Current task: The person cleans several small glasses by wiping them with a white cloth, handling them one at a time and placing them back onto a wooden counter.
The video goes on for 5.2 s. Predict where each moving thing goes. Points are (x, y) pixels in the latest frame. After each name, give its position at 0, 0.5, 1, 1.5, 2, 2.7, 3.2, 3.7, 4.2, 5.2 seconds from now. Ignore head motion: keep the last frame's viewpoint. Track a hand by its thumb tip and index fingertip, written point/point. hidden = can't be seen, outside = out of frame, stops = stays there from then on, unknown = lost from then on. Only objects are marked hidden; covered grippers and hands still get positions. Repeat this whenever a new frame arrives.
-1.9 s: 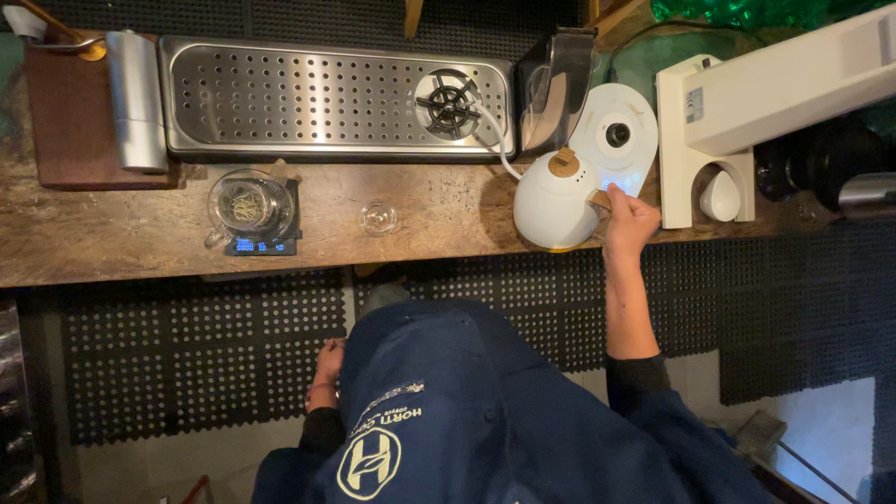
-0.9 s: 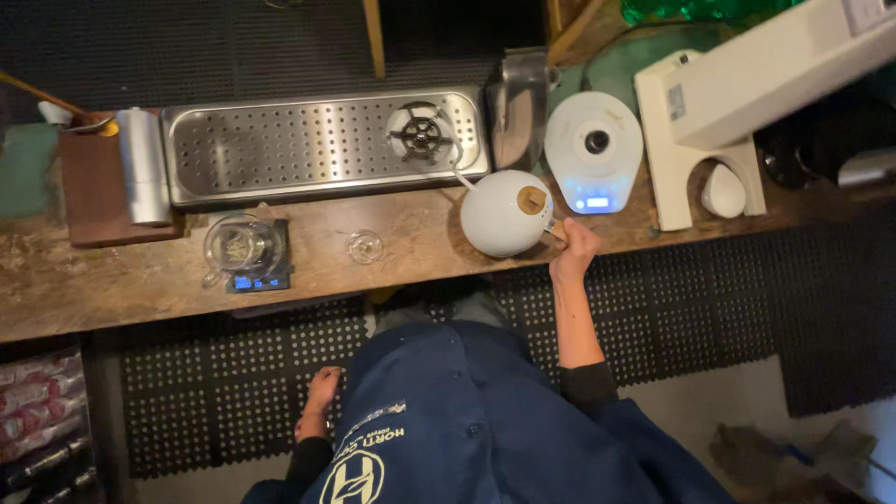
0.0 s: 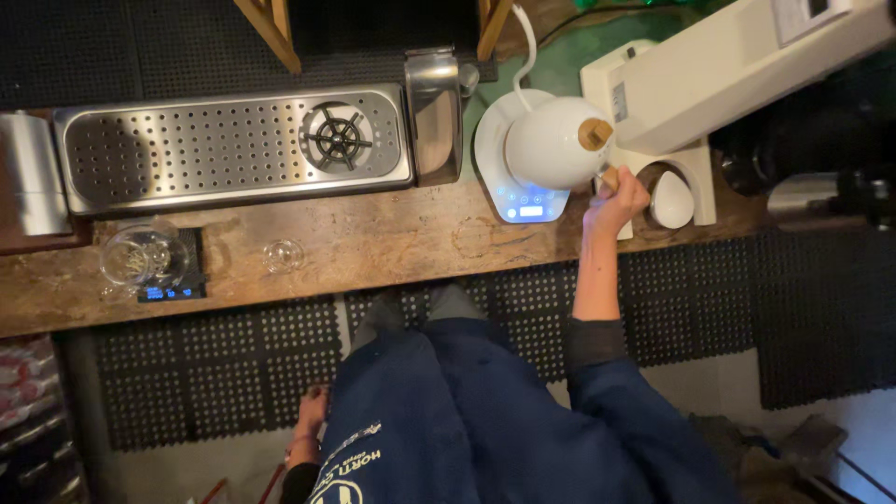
white gooseneck kettle: (557, 143) (545, 134) stops
wooden-legged display stand with coffee bags: (378, 11) (378, 11) (378, 11) (378, 11) (378, 11) (378, 11) outside outside outside outside
left hand: (331, 374)/(331, 375) (338, 368)/(341, 367) (333, 360)/(331, 361) (335, 341)/(336, 340) (338, 332)/(342, 329) (342, 283)/(347, 275) outside outside outside outside
right hand: (627, 167)/(617, 180) (609, 158)/(598, 181) (602, 161)/(584, 182) (606, 161)/(583, 183) (570, 164)/(578, 182) (562, 159)/(566, 180) outside outside outside (457, 74)/(477, 68)

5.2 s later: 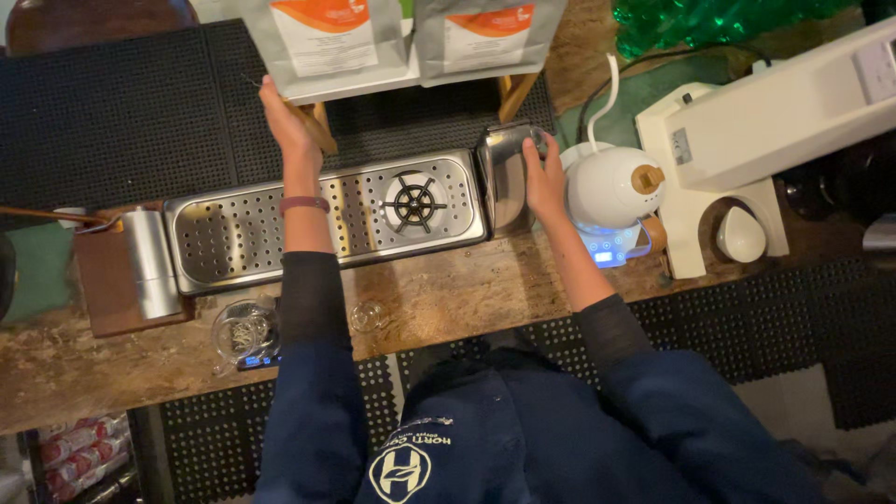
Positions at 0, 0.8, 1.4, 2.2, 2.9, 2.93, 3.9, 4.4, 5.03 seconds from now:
left hand: (261, 79)/(285, 64) (384, 288)/(399, 276) (467, 327)/(469, 322) (468, 336)/(469, 331) (512, 369)/(513, 365) (515, 369)/(515, 365) outside outside outside
right hand: (528, 141)/(541, 131) (572, 247)/(598, 235) (638, 268)/(648, 254) (605, 290)/(623, 262) (595, 424)/(600, 430) (594, 431)/(598, 438) (846, 411)/(812, 391) outside outside

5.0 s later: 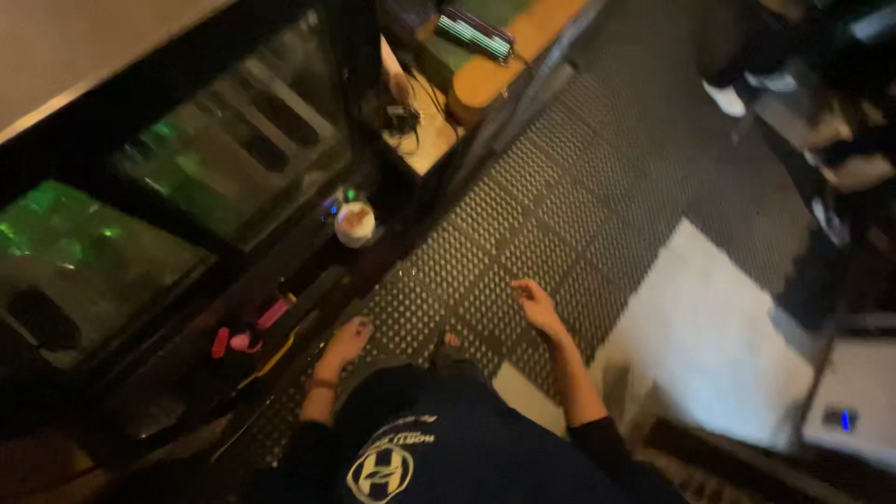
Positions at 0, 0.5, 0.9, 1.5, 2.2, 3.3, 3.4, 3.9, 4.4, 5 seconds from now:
small white tissue: hidden hidden outside (438, 222) outside outside outside outside outside outside
left hand: (377, 319)/(373, 310) (351, 294)/(345, 296) (382, 270)/(371, 281) (448, 316)/(422, 316) outside outside outside outside outside outside
right hand: (517, 285)/(513, 277) (400, 16)/(399, 7) outside (423, 221)/(419, 241) outside outside outside outside outside outside

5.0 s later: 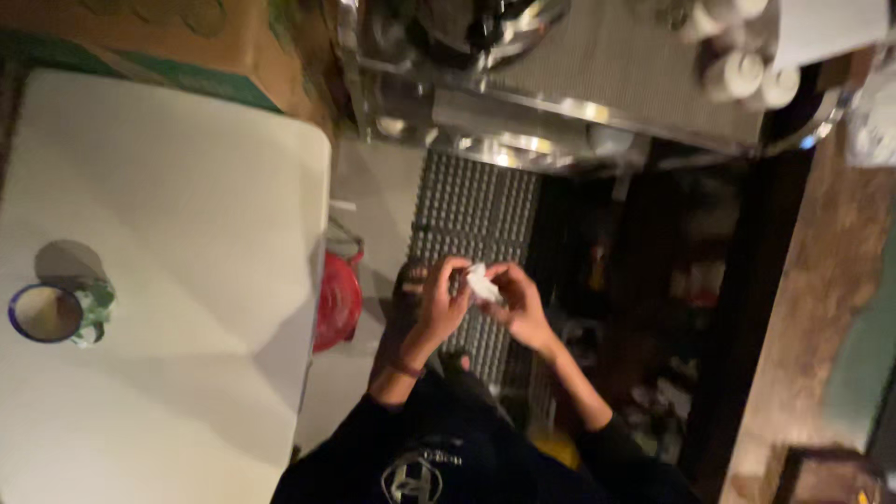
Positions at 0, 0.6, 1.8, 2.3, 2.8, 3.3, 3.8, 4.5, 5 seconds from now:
small white tissue: (482, 284) (621, 409) outside outside outside outside outside outside outside
left hand: (471, 276)/(467, 268) (615, 398)/(621, 394) outside outside outside outside outside outside outside
right hand: (480, 299)/(485, 277) (609, 422)/(617, 410) outside outside outside outside outside outside outside

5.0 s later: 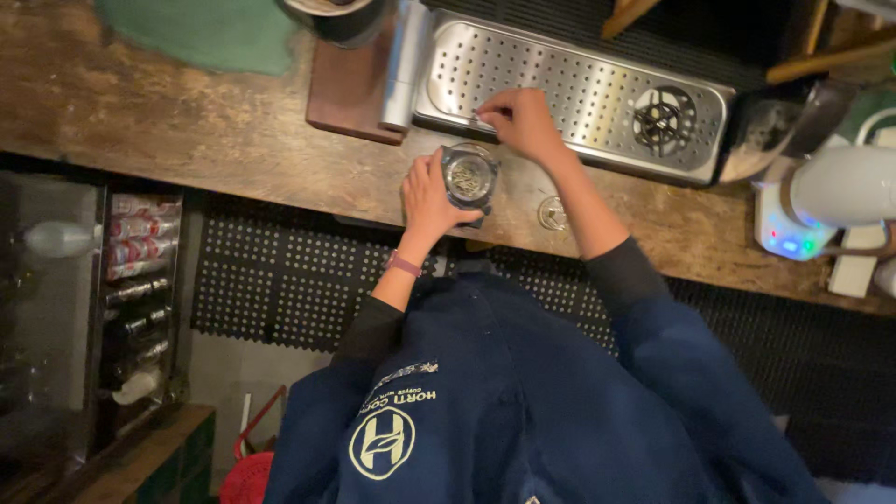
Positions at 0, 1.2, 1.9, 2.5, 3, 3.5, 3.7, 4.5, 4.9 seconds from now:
small white tissue: (477, 118) (501, 168) (479, 210) (483, 208) (501, 198) (491, 201) (459, 207) (470, 219) (442, 185)
left hand: (477, 215)/(439, 151) (479, 218)/(442, 155) (482, 219)/(440, 157) (480, 219)/(438, 154) (441, 208)/(437, 214) (439, 207)/(433, 221) (439, 207)/(435, 220) (436, 209)/(433, 216) (425, 211)/(432, 199)
right hand: (489, 125)/(483, 120) (503, 166)/(500, 159) (484, 214)/(486, 205) (479, 213)/(483, 205) (490, 204)/(495, 200) (481, 213)/(479, 209) (456, 224)/(454, 218) (476, 225)/(481, 222) (438, 185)/(437, 178)

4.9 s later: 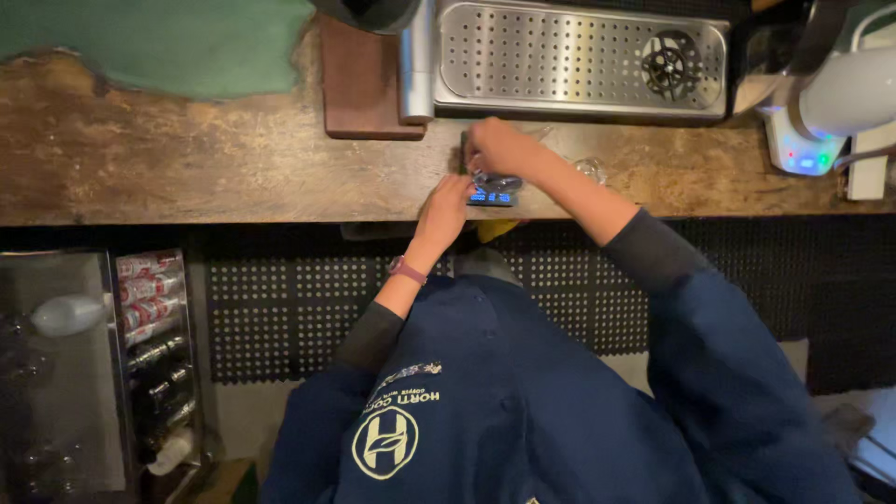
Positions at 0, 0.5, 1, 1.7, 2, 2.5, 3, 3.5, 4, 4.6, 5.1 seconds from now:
small white tissue: (476, 164) hidden hidden (513, 133) (505, 131) (489, 129) (469, 158) (487, 141) (505, 126) (517, 145) (624, 184)
glass teapot with tea leaves: (497, 161) (504, 145) (509, 148) (503, 161) (501, 154) (506, 161) (507, 152) (498, 157) (505, 157) (502, 150) (571, 130)
left hand: (467, 192)/(472, 179) (467, 194)/(468, 188) (468, 193)/(475, 185) (462, 189)/(466, 181) (469, 191)/(470, 184) (471, 193)/(473, 188) (467, 194)/(470, 186) (472, 194)/(473, 186) (472, 192)/(472, 186) (474, 179)/(470, 181) (516, 141)/(512, 163)
right hand: (472, 165)/(469, 158) (465, 173)/(457, 163) (441, 178)/(444, 176) (514, 121)/(515, 122) (502, 128)/(495, 120) (501, 130)/(496, 123) (471, 188)/(471, 180) (485, 146)/(484, 145) (512, 111)/(509, 110) (529, 157)/(526, 146) (625, 200)/(635, 194)

